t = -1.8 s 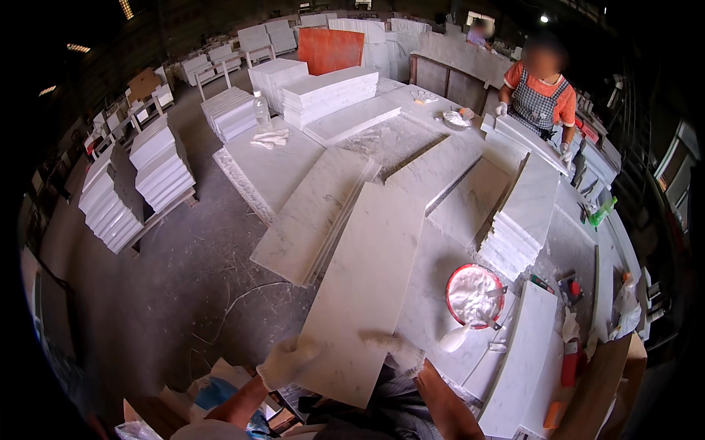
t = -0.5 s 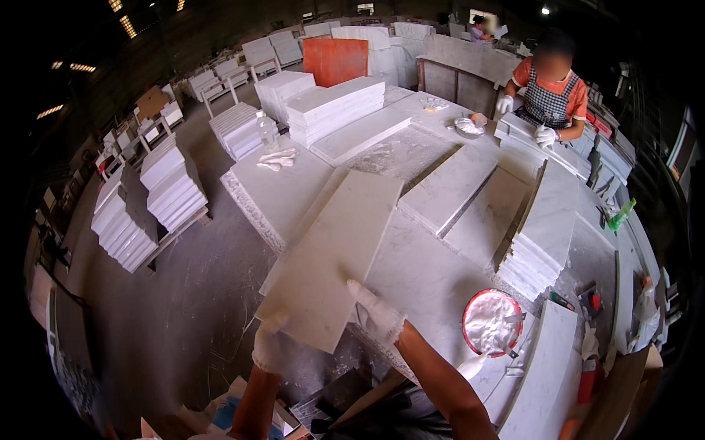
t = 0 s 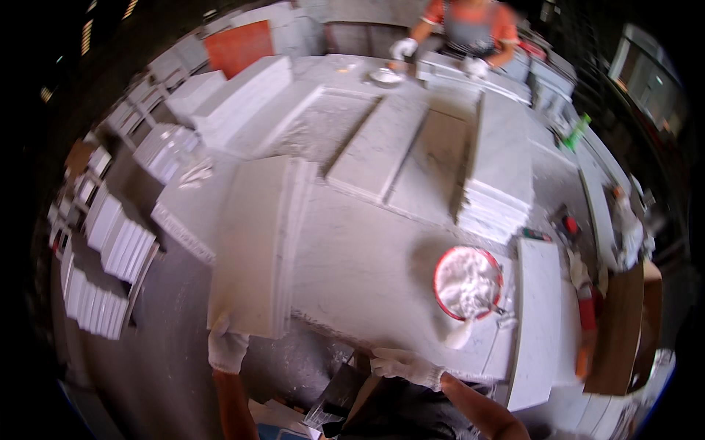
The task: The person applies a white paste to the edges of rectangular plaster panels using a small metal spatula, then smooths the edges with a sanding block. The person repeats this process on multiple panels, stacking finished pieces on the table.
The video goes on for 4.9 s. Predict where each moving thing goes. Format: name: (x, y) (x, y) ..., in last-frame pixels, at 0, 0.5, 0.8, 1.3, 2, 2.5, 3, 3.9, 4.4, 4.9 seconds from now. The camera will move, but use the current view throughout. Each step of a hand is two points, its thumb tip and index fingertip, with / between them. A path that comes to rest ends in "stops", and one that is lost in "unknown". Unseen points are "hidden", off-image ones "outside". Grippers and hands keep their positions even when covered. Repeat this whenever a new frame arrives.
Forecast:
left hand: (223, 317)/(228, 302) (203, 314)/(211, 334) (272, 336)/(280, 343) (516, 387)/(524, 371) (548, 262)/(544, 238) (555, 287)/(554, 262) (540, 370)/(553, 350) (507, 421)/(532, 403) (481, 393)/(489, 384) (518, 373)/(528, 349)
right hand: (380, 365)/(373, 352) (367, 375)/(364, 365) (379, 380)/(375, 369) (480, 418)/(478, 408) (524, 377)/(533, 365) (523, 378)/(532, 366) (528, 379)/(536, 371) (519, 419)/(520, 413) (518, 408)/(508, 400) (526, 409)/(515, 397)

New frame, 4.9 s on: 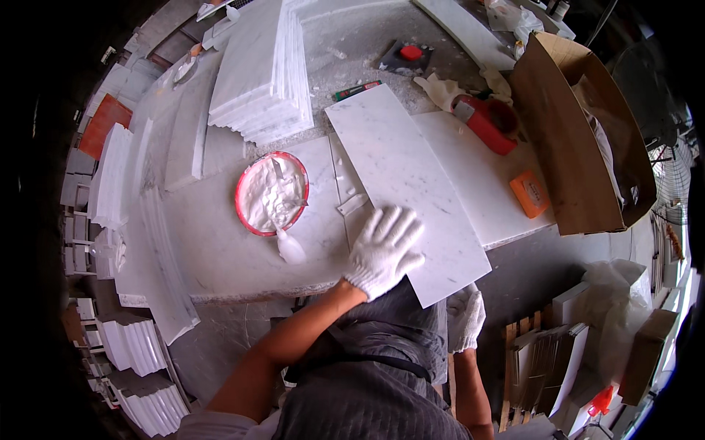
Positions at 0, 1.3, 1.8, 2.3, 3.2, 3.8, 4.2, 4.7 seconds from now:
small metal scraper blade: (352, 205) (352, 205) (352, 205) (352, 205) (358, 195) (365, 132) (353, 127) (345, 117)
left hand: (421, 257)/(418, 222) (441, 169)/(430, 139) (428, 325)/(433, 313) (417, 291)/(412, 285) (382, 303)/(383, 294) (399, 245)/(400, 222) stops
right hand: (480, 292)/(467, 279) (459, 252)/(464, 234) (486, 272)/(497, 256) (484, 270)/(492, 257) (368, 204)/(365, 196) (372, 139)/(371, 134) (355, 132)/(354, 123) (343, 120)/(347, 116)

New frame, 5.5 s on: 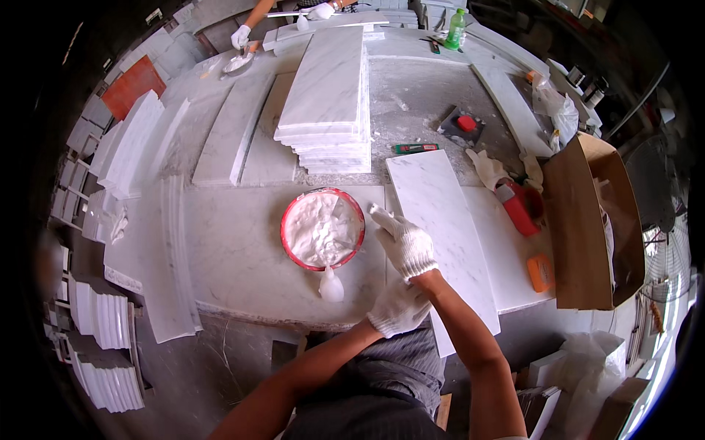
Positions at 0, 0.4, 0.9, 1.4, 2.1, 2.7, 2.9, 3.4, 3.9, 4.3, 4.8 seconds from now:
white marble panel: (444, 244) (444, 244) (444, 244) (438, 251) (434, 246) (286, 224) (205, 252) (152, 271) (159, 264) stops
left hand: (428, 304)/(430, 292) (427, 302)/(433, 293) (427, 335)/(423, 323) (430, 328)/(420, 327) (427, 318)/(432, 312) (287, 344)/(286, 330) (211, 340)/(212, 330) (148, 321)/(151, 305) (147, 312)/(147, 312) (218, 304)/(212, 293) (460, 281)/(464, 249)
right hand: (381, 233)/(377, 215) (487, 291)/(494, 274) (495, 327)/(499, 319) (487, 332)/(488, 334) (465, 303)/(456, 307) (329, 332)/(336, 308) (278, 335)/(278, 305) (329, 345)/(328, 329) (304, 356)/(303, 339) (338, 360)/(338, 342) (477, 366)/(472, 360)

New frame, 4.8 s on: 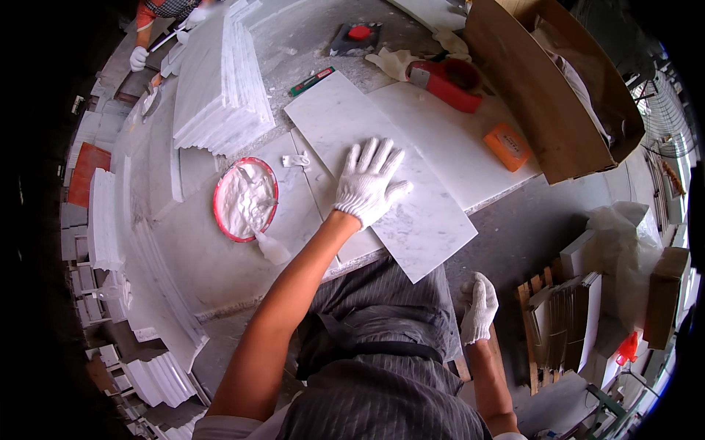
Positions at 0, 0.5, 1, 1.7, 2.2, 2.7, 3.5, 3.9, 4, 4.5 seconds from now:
left hand: (411, 192)/(402, 155) (454, 287)/(469, 243) (414, 185)/(402, 152) (388, 228)/(385, 209) (390, 234)/(390, 217) (378, 222)/(375, 208) (356, 212)/(353, 198) (385, 282)/(387, 269) (390, 281)/(391, 269) (405, 288)/(403, 285)
right hand: (477, 281)/(472, 275) (495, 264)/(490, 256) (485, 255)/(482, 247) (382, 172)/(380, 141) (298, 133)/(295, 107) (334, 136)/(333, 110) (493, 253)/(497, 243) (487, 260)/(473, 260) (487, 255)/(471, 255) (478, 239)/(463, 235)

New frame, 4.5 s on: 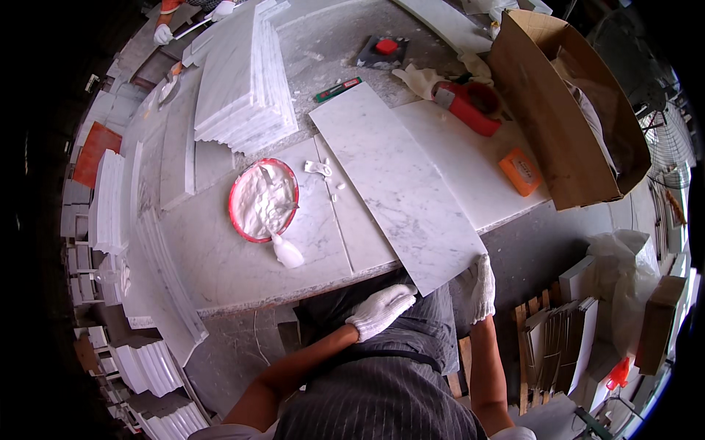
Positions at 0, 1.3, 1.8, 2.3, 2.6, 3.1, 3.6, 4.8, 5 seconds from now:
white marble panel: (398, 184) (386, 191) (386, 190) (385, 189) (387, 192) (387, 192) (388, 192) (390, 187) (392, 186)
left hand: (412, 301)/(409, 298) (405, 282)/(399, 251) (404, 275)/(397, 248) (401, 310)/(397, 284) (397, 326)/(391, 317) (366, 308)/(365, 307) (373, 284)/(377, 293) (397, 264)/(384, 264) (394, 263)/(376, 257)
right hand: (484, 257)/(470, 252) (437, 286)/(429, 295) (434, 287)/(425, 298) (433, 288)/(429, 299) (432, 289)/(422, 296) (453, 286)/(439, 287) (481, 259)/(446, 261) (439, 246)/(439, 238) (427, 266)/(427, 250)

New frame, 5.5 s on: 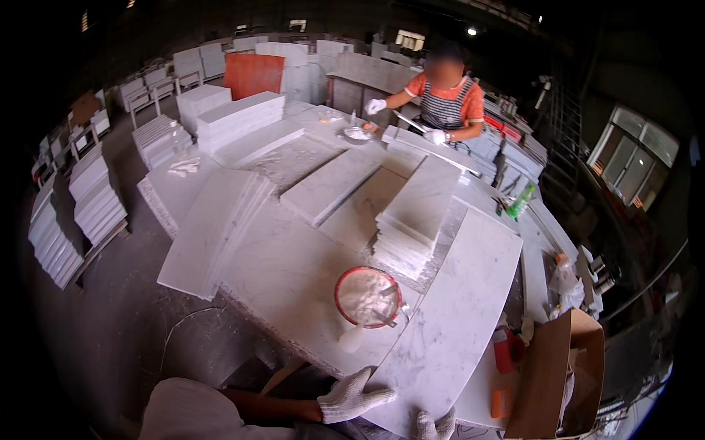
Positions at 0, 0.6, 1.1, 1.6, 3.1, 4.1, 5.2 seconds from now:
white marble panel: (452, 324) (278, 265) (213, 236) stops
left hand: (392, 395)/(380, 382) (248, 329)/(247, 320) (182, 268)/(187, 262) (159, 257)/(155, 243) (306, 306)/(314, 317) (232, 271)/(232, 269) (304, 330)/(306, 330)
right hand: (418, 406)/(430, 390) (280, 333)/(293, 317) (206, 273)/(225, 277) (210, 275)/(217, 273) (300, 337)/(303, 328) (426, 362)/(397, 342) outside

